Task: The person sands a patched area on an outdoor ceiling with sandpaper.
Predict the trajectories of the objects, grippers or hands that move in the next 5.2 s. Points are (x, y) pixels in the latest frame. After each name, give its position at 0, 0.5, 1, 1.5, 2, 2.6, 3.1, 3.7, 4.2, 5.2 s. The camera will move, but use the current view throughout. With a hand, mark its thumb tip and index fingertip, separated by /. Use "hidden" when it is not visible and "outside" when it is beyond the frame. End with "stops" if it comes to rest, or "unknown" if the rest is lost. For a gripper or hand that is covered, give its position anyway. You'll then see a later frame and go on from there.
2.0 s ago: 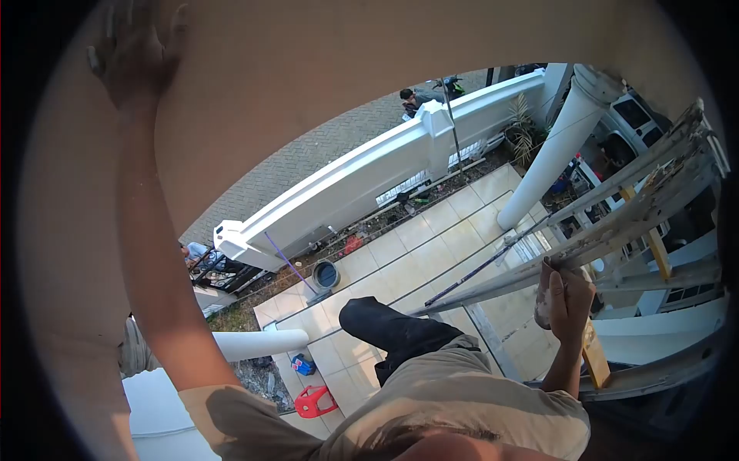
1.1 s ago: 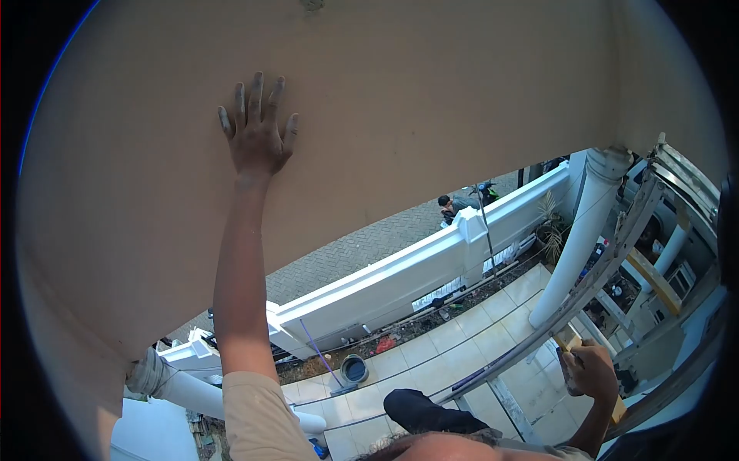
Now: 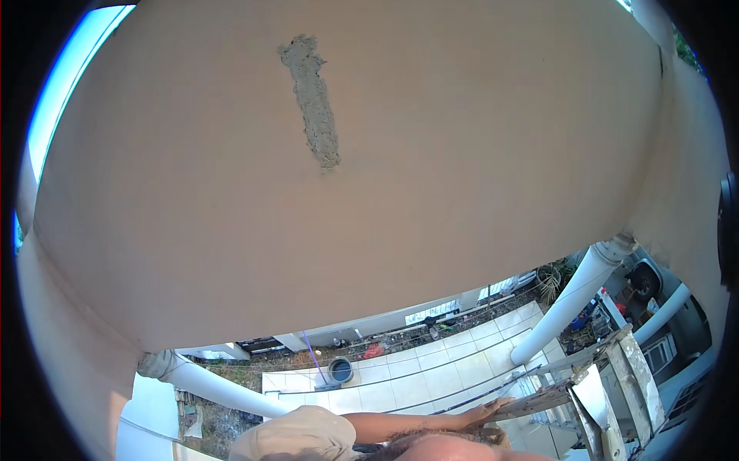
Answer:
worn gray-brown sandpaper sheet: hidden hidden hidden (242, 284) (195, 249) (104, 151) (104, 133) (164, 165) (185, 243) (172, 146)
left hand: (498, 427)/(511, 395) (490, 436)/(505, 397) (468, 442)/(465, 436) (251, 288)/(243, 268) (206, 258)/(190, 239) (127, 169)/(119, 153) (123, 142)/(116, 126) (177, 175)/(166, 150) (190, 244)/(181, 221) (192, 153)/(177, 126)
right hand: (484, 438)/(487, 432) (475, 444)/(477, 440) (462, 431)/(464, 426) (455, 416)/(459, 410) (452, 394)/(458, 389) (453, 386)/(461, 381) (456, 390)/(466, 386) (463, 393)/(474, 389) (470, 402)/(483, 398) (479, 424)/(494, 425)

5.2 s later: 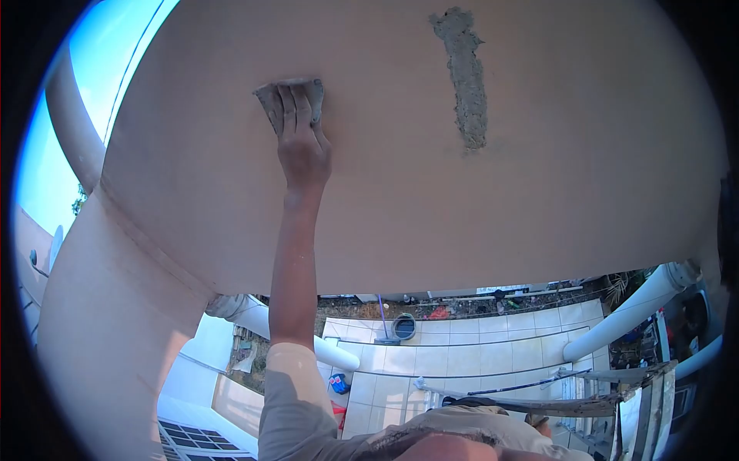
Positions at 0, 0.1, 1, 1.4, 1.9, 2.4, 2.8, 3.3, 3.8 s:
worn gray-brown sandpaper sheet: (290, 105) (253, 6) (437, 3) outside outside outside (485, 33) (484, 59) (360, 15)
left hand: (315, 114)/(297, 84) (292, 25)/(277, 3) (471, 39)/(460, 4) (493, 18)/outside (561, 11)/outside (586, 38)/(589, 7) (510, 75)/(507, 37) (489, 77)/(497, 46) (385, 32)/(377, 2)
right hand: (529, 414)/(539, 419) (529, 415)/(539, 420) (530, 419)/(542, 425) (530, 421)/(541, 426) (526, 423)/(538, 428) (531, 419)/(540, 427) (526, 420)/(537, 426) (535, 296)/(537, 280) (504, 189)/(503, 151)

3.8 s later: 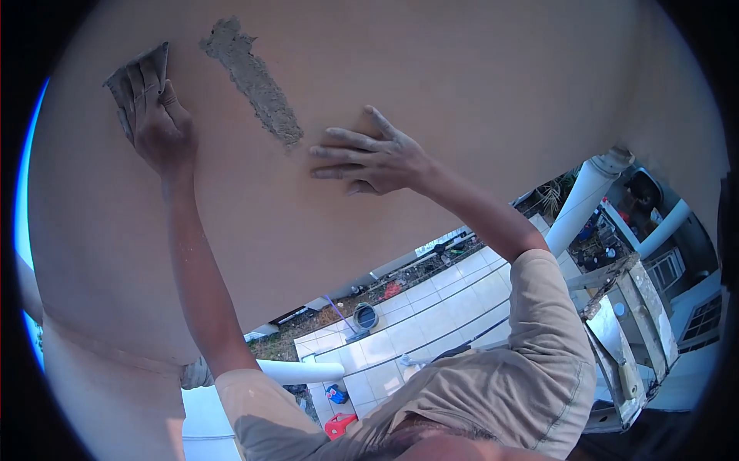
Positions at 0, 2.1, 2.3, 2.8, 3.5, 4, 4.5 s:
worn gray-brown sandpaper sheet: (140, 78) (371, 194) (369, 197) (452, 128) (449, 86) (396, 197) (381, 165)
left hand: (165, 81)/(152, 57) (360, 193)/(353, 174) (362, 183)/(353, 164) (250, 152)/(218, 123) (253, 153)/(219, 125) (248, 158)/(217, 131) (206, 195)/(182, 166)
right hand: (344, 165)/(322, 129) outside (384, 174)/(374, 149) (441, 148)/(447, 135) (416, 118)/(426, 97) (399, 188)/(401, 169) (377, 169)/(370, 150)

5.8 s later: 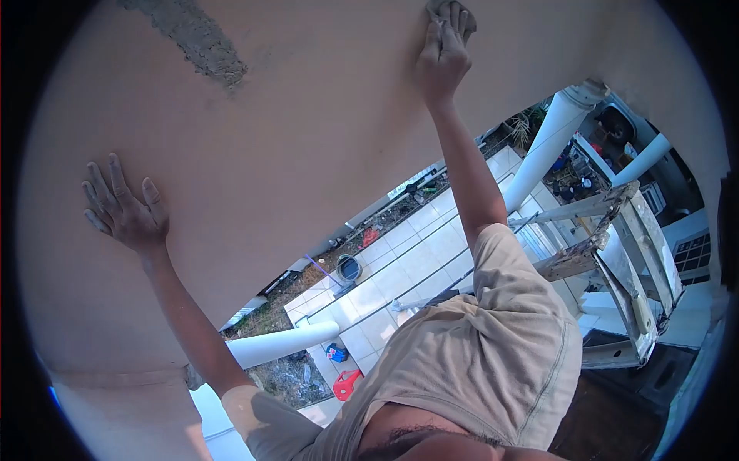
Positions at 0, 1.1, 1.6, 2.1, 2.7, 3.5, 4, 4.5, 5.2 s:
worn gray-brown sandpaper sheet: (451, 20) (416, 153) (486, 109) (492, 54) (388, 116) (360, 8) (243, 118) (148, 149) hidden
left hand: (145, 176)/(114, 153) (152, 173)/(119, 151) (157, 175)/(124, 152) (156, 174)/(121, 153) (150, 179)/(116, 162) (145, 181)/(113, 164) (138, 190)/(112, 170) (199, 213)/(169, 202) (251, 219)/(227, 207)
right hand: (400, 53)/(400, 33) (418, 154)/(425, 135) (461, 121)/(459, 115) (458, 66)/(467, 55) (382, 116)/(381, 91) (343, 34)/(341, 14) (231, 106)/(219, 92) (144, 150)/(125, 145) (38, 225)/(36, 217)

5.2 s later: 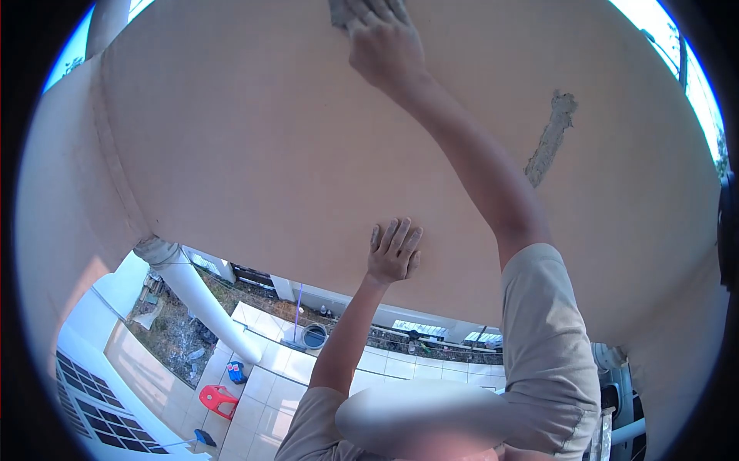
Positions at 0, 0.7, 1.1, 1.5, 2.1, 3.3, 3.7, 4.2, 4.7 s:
worn gray-brown sandpaper sheet: (360, 9) (262, 108) (245, 147) (290, 164) (435, 83) (512, 261) (498, 294) (573, 311) (584, 326)
left hand: (415, 250)/(418, 228) (411, 252)/(416, 231) (411, 253)/(415, 232) (408, 253)/(414, 234) (346, 250)/(323, 231) (390, 216)/(380, 184) (394, 216)/(389, 184) (431, 190)/(437, 153) (434, 190)/(440, 156)
right hand: (360, 31)/(359, 25) (268, 114)/(251, 107) (247, 152)/(237, 141) (299, 164)/(282, 155) (435, 110)/(420, 89) (513, 261)/(516, 244) (499, 290)/(512, 278) (574, 310)/(571, 307) (579, 324)/(573, 318)

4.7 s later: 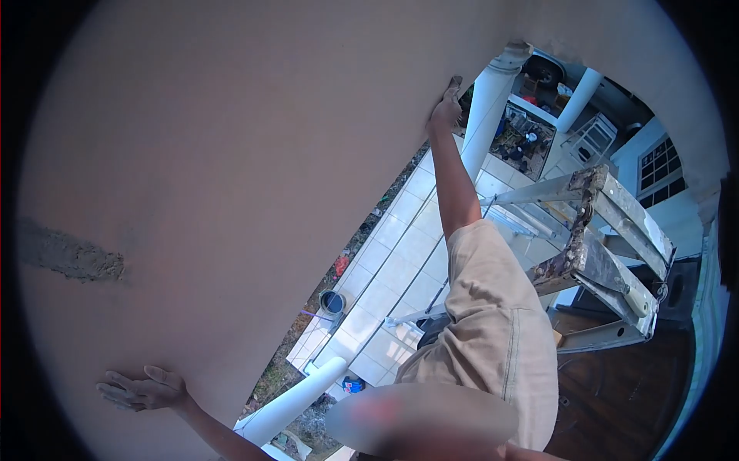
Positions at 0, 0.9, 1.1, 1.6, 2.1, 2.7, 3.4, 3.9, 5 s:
worn gray-brown sandpaper sheet: (453, 89) (399, 73) (304, 210) outside hidden hidden hidden hidden (269, 46)
left hand: (142, 367)/(106, 371) (147, 366)/(113, 365) (151, 370)/(118, 368) (153, 375)/(122, 370) (152, 375)/(121, 370) (154, 376)/(126, 365) (154, 376)/(130, 361) (161, 368)/(138, 362) unknown
right hand: (444, 95)/(429, 95) (362, 114)/(361, 98) (310, 202)/(302, 176) outside unknown

